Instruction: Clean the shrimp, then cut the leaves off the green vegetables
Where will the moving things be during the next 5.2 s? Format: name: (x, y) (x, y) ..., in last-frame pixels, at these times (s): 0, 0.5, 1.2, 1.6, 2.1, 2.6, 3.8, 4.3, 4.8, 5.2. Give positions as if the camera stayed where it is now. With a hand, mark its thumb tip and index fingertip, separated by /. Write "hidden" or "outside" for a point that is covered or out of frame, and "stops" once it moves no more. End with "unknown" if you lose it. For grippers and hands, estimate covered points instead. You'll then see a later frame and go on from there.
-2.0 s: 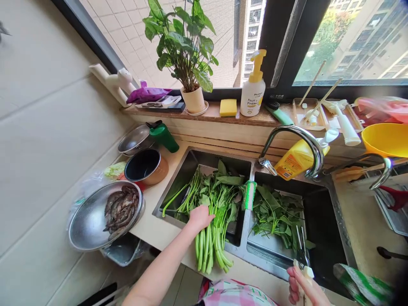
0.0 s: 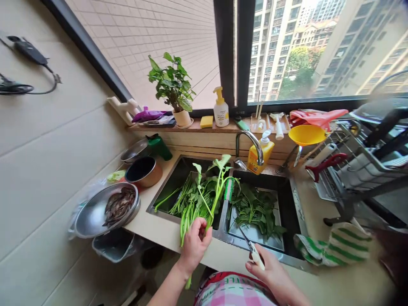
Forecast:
white-handled kitchen scissors: (252, 250) (265, 256) (279, 255) (282, 252) (284, 242) (270, 217) (279, 217) (263, 219) (258, 218) (255, 219)
leafy water spinach stalk: (208, 223) (235, 231) (234, 225) (237, 232) (224, 221) (216, 219) (223, 237) (230, 240) (228, 241) (229, 244)
large pale green leaf: hidden hidden hidden hidden hidden hidden (260, 195) (237, 196) (234, 201) (230, 201)
left hand: (211, 229)/(207, 230) (237, 233)/(236, 235) (239, 231)/(237, 233) (243, 237)/(240, 239) (233, 223)/(229, 225) (224, 221)/(221, 229) (219, 244)/(218, 252) (237, 204)/(239, 203) (234, 203)/(234, 206) (236, 207)/(233, 203)
right hand: (247, 263)/(250, 261) (262, 271)/(265, 269) (269, 250)/(271, 262) (272, 246)/(270, 260) (277, 232)/(275, 237) (263, 210)/(265, 211) (267, 221)/(265, 217) (257, 228)/(253, 222) (256, 225)/(250, 218) (249, 226)/(245, 219)

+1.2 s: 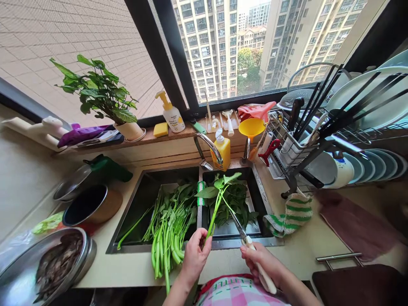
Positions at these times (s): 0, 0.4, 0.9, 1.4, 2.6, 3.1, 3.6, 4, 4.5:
white-handled kitchen scissors: (249, 245) (251, 241) (252, 230) (238, 210) (240, 211) (227, 218) (224, 218) (222, 219) (227, 221)
leafy water spinach stalk: (210, 229) (214, 235) (197, 230) (189, 232) (201, 247) (207, 248) (205, 250) (206, 252) (209, 248)
large pale green leaf: hidden hidden hidden hidden (222, 195) (200, 203) (199, 208) (196, 210) (194, 211)
left hand: (210, 237)/(209, 240) (214, 242)/(212, 246) (200, 233)/(198, 236) (191, 235)/(190, 244) (195, 258)/(196, 267) (200, 212)/(204, 210) (199, 211)/(201, 214) (202, 214)/(200, 210) (203, 214)/(198, 211)
right hand: (239, 244)/(244, 254) (242, 239)/(243, 253) (245, 223)/(244, 229) (231, 206)/(233, 206) (230, 219)/(229, 215) (222, 230)/(220, 223) (222, 227)/(217, 221) (217, 230)/(214, 223) (219, 231)/(220, 224)

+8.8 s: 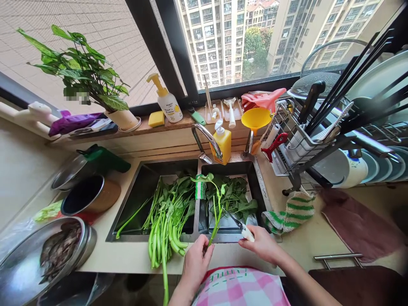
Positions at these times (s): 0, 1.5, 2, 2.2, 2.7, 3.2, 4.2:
white-handled kitchen scissors: (245, 230) hidden hidden hidden (243, 240) (236, 233) (238, 232)
leafy water spinach stalk: (214, 234) (111, 235) (146, 205) hidden hidden hidden hidden
long leafy water spinach stalk: (164, 252) (164, 252) (164, 252) (164, 252) (151, 235) (179, 227) (207, 213)
left hand: (211, 244)/(208, 251) (115, 205)/(119, 209) (152, 187)/(151, 187) (159, 192)/(159, 194) (163, 210)/(155, 218) (180, 200)/(179, 202) (208, 203)/(203, 196)

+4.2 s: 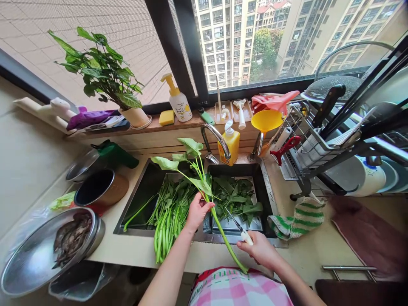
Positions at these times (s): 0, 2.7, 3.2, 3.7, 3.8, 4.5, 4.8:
white-handled kitchen scissors: (244, 234) hidden hidden (225, 269) (233, 265) (239, 253) (245, 244)
long leafy water spinach stalk: (214, 212) hidden hidden (181, 263) (188, 252) (212, 229) (211, 230)

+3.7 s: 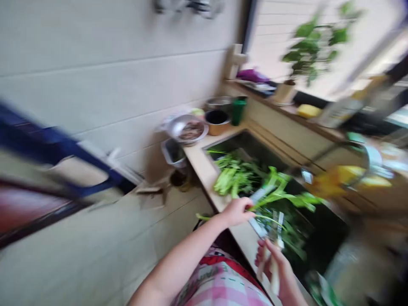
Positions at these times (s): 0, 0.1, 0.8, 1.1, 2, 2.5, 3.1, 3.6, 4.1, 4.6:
white-handled kitchen scissors: (275, 248) (283, 255) (290, 256) (303, 260) (302, 256) (303, 260) (302, 260) (303, 261) (301, 261) (297, 258)
long leafy water spinach stalk: (250, 207) (256, 207) (279, 217) (279, 217) (281, 216) (275, 222) (278, 226) (280, 226) (282, 227) (284, 227)
left hand: (261, 213)/(258, 211) (264, 213)/(262, 212) (284, 224)/(279, 223) (283, 223)/(278, 221) (288, 222)/(279, 222) (279, 224)/(275, 226) (285, 230)/(278, 231) (287, 230)/(281, 230) (289, 231)/(282, 231) (291, 232)/(285, 232)
right hand: (272, 243)/(267, 248) (276, 245)/(271, 249) (281, 249)/(278, 257) (292, 251)/(288, 261) (292, 252)/(291, 258) (294, 255)/(293, 261) (293, 252)/(291, 261) (296, 252)/(291, 261) (294, 251)/(289, 261) (287, 251)/(286, 260)

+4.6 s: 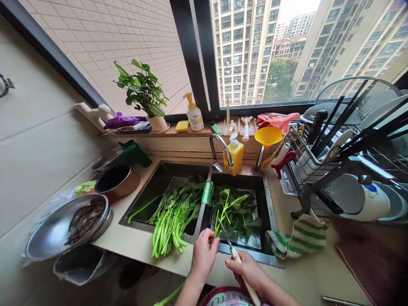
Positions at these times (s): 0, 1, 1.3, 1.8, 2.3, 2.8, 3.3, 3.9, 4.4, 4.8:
white-handled kitchen scissors: (235, 254) (228, 245) (209, 232) (216, 253) (223, 242) (240, 244) (242, 241) (242, 243) (232, 242) (228, 245)
long leafy water spinach stalk: (212, 239) (153, 261) (135, 209) (153, 199) hidden hidden hidden hidden hidden hidden
leafy water spinach stalk: hidden hidden hidden hidden hidden hidden (184, 217) (189, 227) (166, 213) (192, 199)
left hand: (218, 237)/(217, 242) (156, 258)/(163, 256) (138, 207)/(142, 204) (159, 198)/(159, 194) (163, 219)/(158, 225) (178, 215)/(176, 216) (182, 211)/(175, 217) (196, 225)/(191, 225) (169, 221)/(170, 221) (206, 226)/(201, 222)
right hand: (224, 260)/(232, 265) (220, 246)/(222, 258) (202, 234)/(204, 241) (210, 251)/(209, 259) (216, 240)/(217, 248) (233, 244)/(232, 250) (233, 240)/(234, 247) (233, 243)/(235, 255) (223, 243)/(228, 253) (224, 257)/(228, 255)

